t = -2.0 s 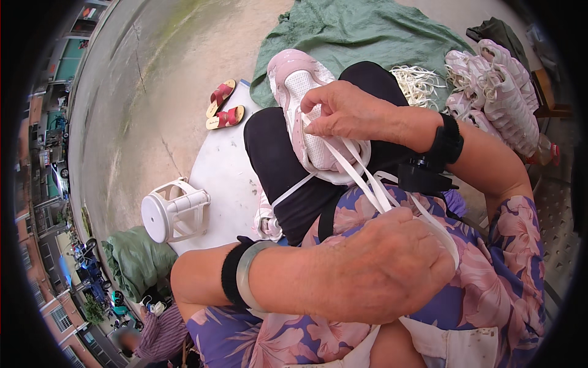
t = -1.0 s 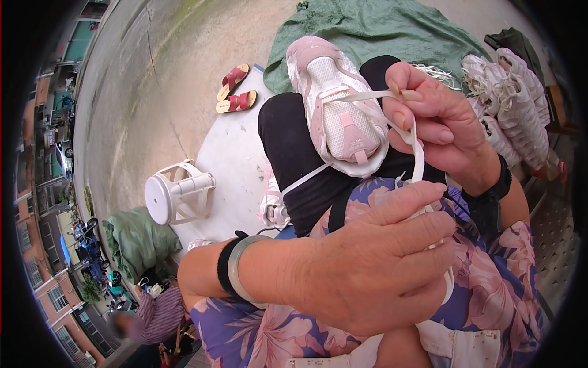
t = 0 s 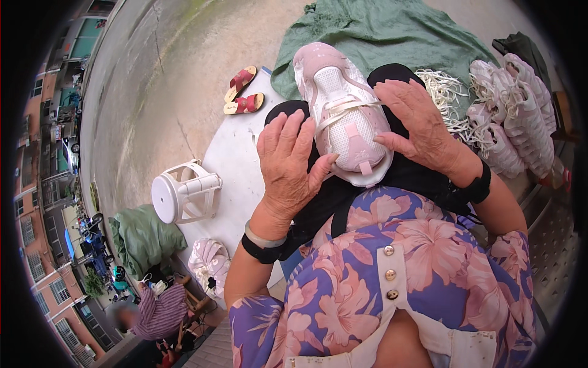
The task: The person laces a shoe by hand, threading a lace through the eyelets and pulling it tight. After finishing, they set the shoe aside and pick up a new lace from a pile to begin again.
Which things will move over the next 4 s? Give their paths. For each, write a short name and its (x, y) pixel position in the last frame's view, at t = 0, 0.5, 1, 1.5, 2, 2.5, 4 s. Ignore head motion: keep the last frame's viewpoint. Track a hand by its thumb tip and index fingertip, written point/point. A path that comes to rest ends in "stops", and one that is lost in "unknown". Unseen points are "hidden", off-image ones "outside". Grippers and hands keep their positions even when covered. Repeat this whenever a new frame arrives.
white shoelace: (345, 106) (339, 93) (345, 97) (343, 95) (340, 100) stops
left hand: (332, 154)/(310, 117) (349, 141)/(328, 99) (334, 131)/(330, 106) (310, 131)/(311, 131) (255, 153)/(253, 156) (165, 207)/(165, 207) (299, 125)/(299, 119)
right hand: (382, 137)/(381, 92) (363, 117)/(358, 88) (377, 107)/(376, 87) (380, 85)/(381, 83) (422, 103)/(420, 97) (529, 114)/(528, 108) (368, 88)/(366, 84)

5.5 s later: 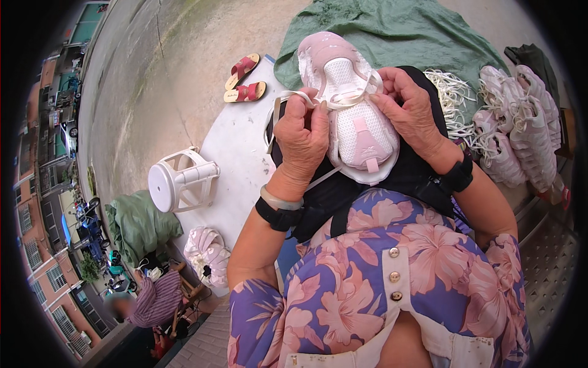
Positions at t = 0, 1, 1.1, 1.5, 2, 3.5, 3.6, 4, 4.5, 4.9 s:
white shoelace: (345, 98) (325, 99) (325, 99) (322, 100) (340, 105) (342, 104) (342, 104) (343, 102) (363, 100) (364, 95)
left hand: (320, 104)/(313, 95) (332, 126)/(326, 102) (329, 126)/(325, 103) (328, 125)/(331, 106) (325, 128)/(326, 104) (308, 111)/(310, 104) (314, 113)/(315, 106) (324, 115)/(320, 105) (354, 110)/(353, 101) (361, 108)/(359, 100)
right hand: (373, 97)/(377, 77) (347, 121)/(345, 112) (346, 120)/(346, 110) (341, 118)/(341, 110) (422, 121)/(426, 119) (453, 132)/(456, 126) (466, 132)/(468, 126) (443, 153)/(447, 137) (370, 130)/(375, 95) (381, 117)/(383, 103)

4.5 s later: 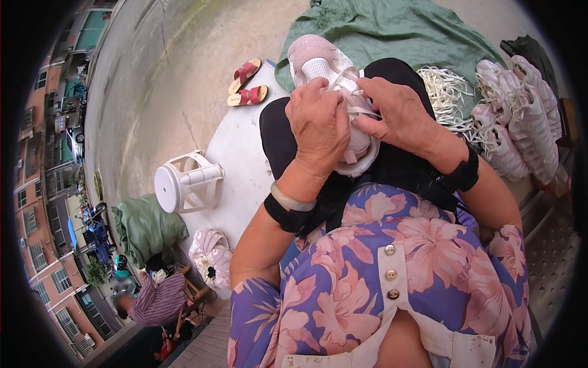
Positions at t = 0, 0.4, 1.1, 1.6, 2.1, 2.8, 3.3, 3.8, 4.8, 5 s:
white shoelace: (350, 95) (351, 90) (335, 102) (337, 94) (336, 87) (342, 96) (341, 99) (341, 98) (338, 104) (336, 100)
left hand: (342, 104)/(341, 96) (350, 102)/(347, 95) (212, 199)/(212, 201) (291, 138)/(283, 121) (332, 121)/(334, 99) (312, 124)/(314, 105) (318, 125)/(332, 103) (317, 124)/(326, 102) (276, 195)/(281, 169) (329, 240)/(366, 214)
right hand: (359, 122)/(361, 89) (368, 109)/(370, 97) (375, 114)/(376, 77) (359, 85)/(363, 77) (350, 75)/(351, 74) (385, 82)/(377, 74) (360, 84)/(358, 84) (353, 90)/(364, 92) (370, 85)/(371, 84) (351, 98)/(355, 86)

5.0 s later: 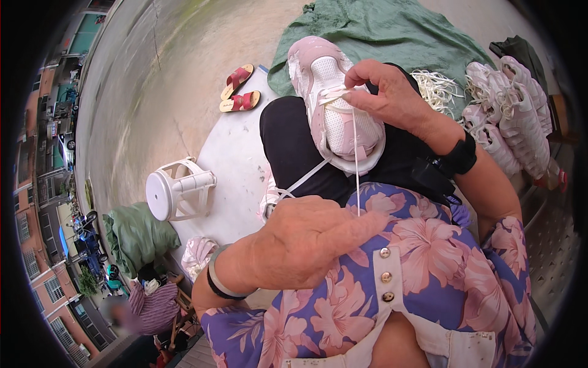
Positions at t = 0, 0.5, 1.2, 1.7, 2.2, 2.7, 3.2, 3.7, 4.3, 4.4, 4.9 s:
white shoelace: (340, 98) (370, 144) (342, 100) (336, 98) (339, 101) (327, 106) (326, 105) (331, 103) (332, 97) stops
left hand: (338, 237)/(377, 208) (363, 236)/(407, 207) (237, 166)/(241, 154) (266, 189)/(266, 178) (223, 191)/(222, 183) (219, 191)/(216, 187) (172, 219)/(174, 222) (293, 148)/(300, 157) (282, 104)/(288, 107) (284, 105)/(291, 111) (292, 105)/(295, 109)
right hand: (352, 98)/(355, 87) (338, 98)/(343, 96) (484, 25)/(467, 18) (516, 51)/(494, 29) (490, 108)/(486, 101) (479, 128)/(476, 121) (509, 126)/(507, 122) (400, 130)/(396, 137) (366, 89)/(360, 85) (366, 91)/(360, 87) (365, 93)/(363, 88)

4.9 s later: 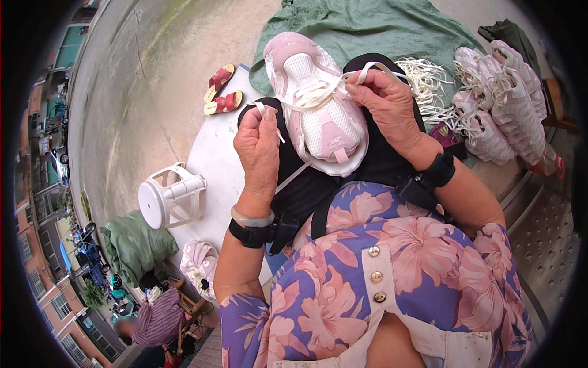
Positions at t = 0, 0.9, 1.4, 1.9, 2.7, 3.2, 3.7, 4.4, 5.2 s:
white shoelace: (314, 96) (315, 96) (315, 96) (315, 95) (316, 95) (313, 97) (292, 104) (309, 104) (315, 101)
left hand: (271, 108)/(274, 112) (281, 121)/(277, 116) (278, 118)/(279, 117) (279, 119)/(279, 116) (290, 105)/(288, 103) (315, 132)/(285, 111) (298, 125)/(291, 111) (292, 126)/(292, 112) (272, 114)/(270, 107)
right hand: (350, 90)/(347, 84) (353, 91)/(350, 84) (352, 91)/(350, 84) (350, 92)/(349, 85) (348, 98)/(361, 94) (347, 105)/(354, 100) (310, 121)/(311, 119) (399, 124)/(408, 127) (402, 126)/(398, 112)

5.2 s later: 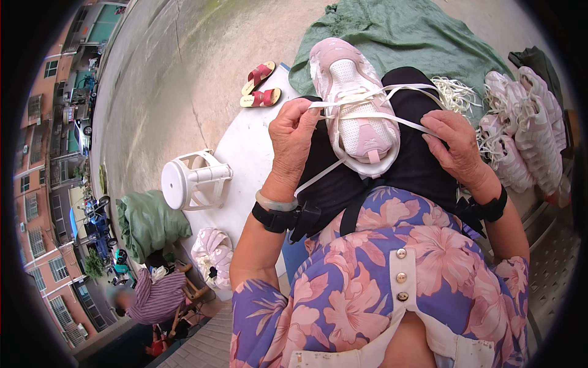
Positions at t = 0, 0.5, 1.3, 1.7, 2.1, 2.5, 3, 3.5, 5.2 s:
white shoelace: (356, 102) (354, 103) (377, 98) (375, 96) (376, 94) (377, 96) (358, 106) (355, 107) (361, 105)
left hand: (315, 109)/(314, 102) (317, 104)/(326, 112) (368, 112)/(367, 105) (368, 115)/(366, 106) (371, 111)/(371, 105) (372, 108)/(369, 104) (283, 157)/(282, 159) (258, 191)/(253, 191) (299, 158)/(296, 167)
right hand: (431, 137)/(428, 122) (427, 135)/(423, 126) (390, 103)/(385, 88) (385, 103)/(384, 96) (384, 120)/(385, 108) (386, 117)/(384, 108) (389, 124)/(386, 105) (383, 124)/(386, 98) (381, 100)/(389, 98)

